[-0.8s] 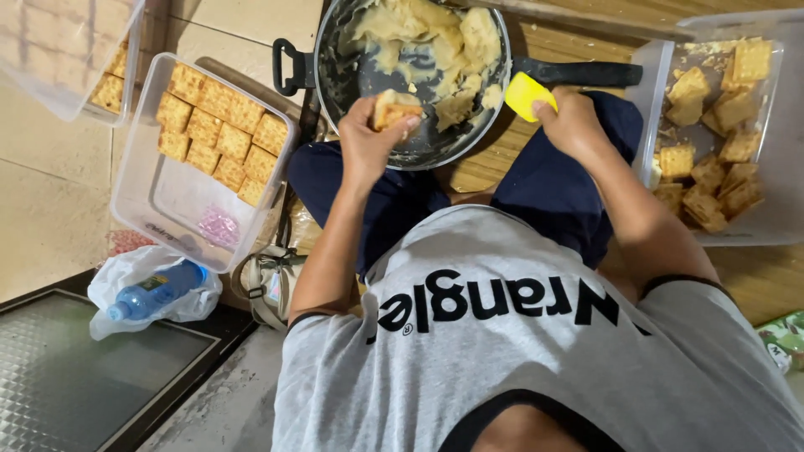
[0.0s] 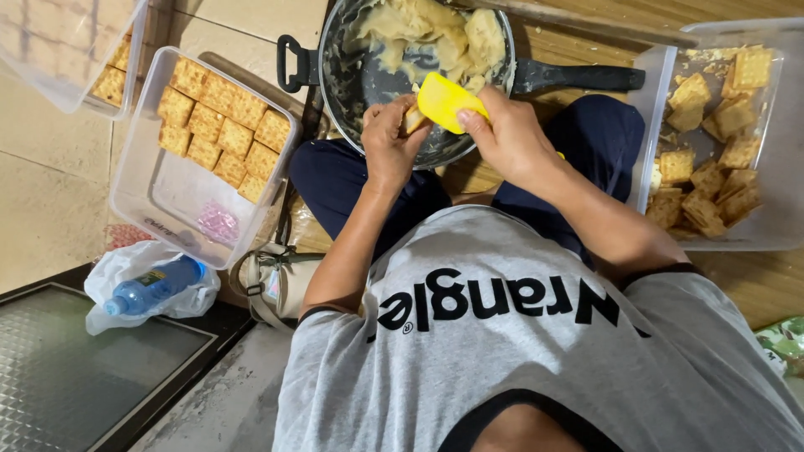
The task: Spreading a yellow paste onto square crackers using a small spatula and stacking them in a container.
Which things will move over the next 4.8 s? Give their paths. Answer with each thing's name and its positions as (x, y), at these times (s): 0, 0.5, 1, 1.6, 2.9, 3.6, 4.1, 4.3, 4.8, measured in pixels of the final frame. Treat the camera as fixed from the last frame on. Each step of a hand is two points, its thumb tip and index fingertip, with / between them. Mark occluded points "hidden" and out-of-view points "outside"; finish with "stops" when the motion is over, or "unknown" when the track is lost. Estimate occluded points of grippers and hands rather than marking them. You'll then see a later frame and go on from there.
yellow spatula: (470, 114) (493, 99) (540, 112) (490, 99) (471, 118) (519, 104) (471, 120) (473, 113) (536, 109)
left hand: (433, 117)/(414, 100) (439, 126)/(418, 112) (431, 131)/(410, 104) (437, 123)/(416, 117) (441, 120)/(426, 98) (425, 120)/(412, 103) (432, 126)/(419, 105) (435, 118)/(421, 106) (426, 121)/(401, 106)
right hand: (463, 114)/(475, 114) (493, 100)/(507, 102) (537, 109)/(551, 110) (482, 104)/(496, 99) (464, 119)/(478, 120) (520, 101)/(529, 107) (472, 123)/(479, 113) (466, 115)/(480, 107) (530, 109)/(542, 117)

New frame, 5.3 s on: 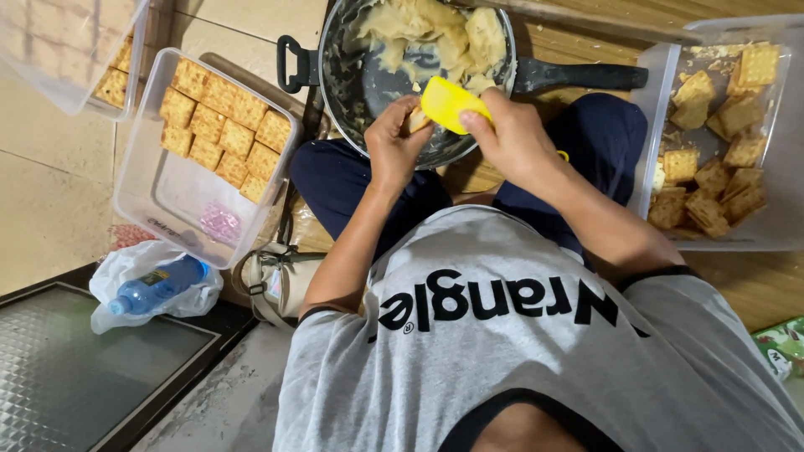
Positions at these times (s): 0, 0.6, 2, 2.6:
yellow spatula: (474, 117) (512, 89) (516, 97) (493, 109)
right hand: (472, 119)/(483, 115) (514, 92)/(525, 97) (516, 95)/(526, 100) (494, 112)/(505, 117)

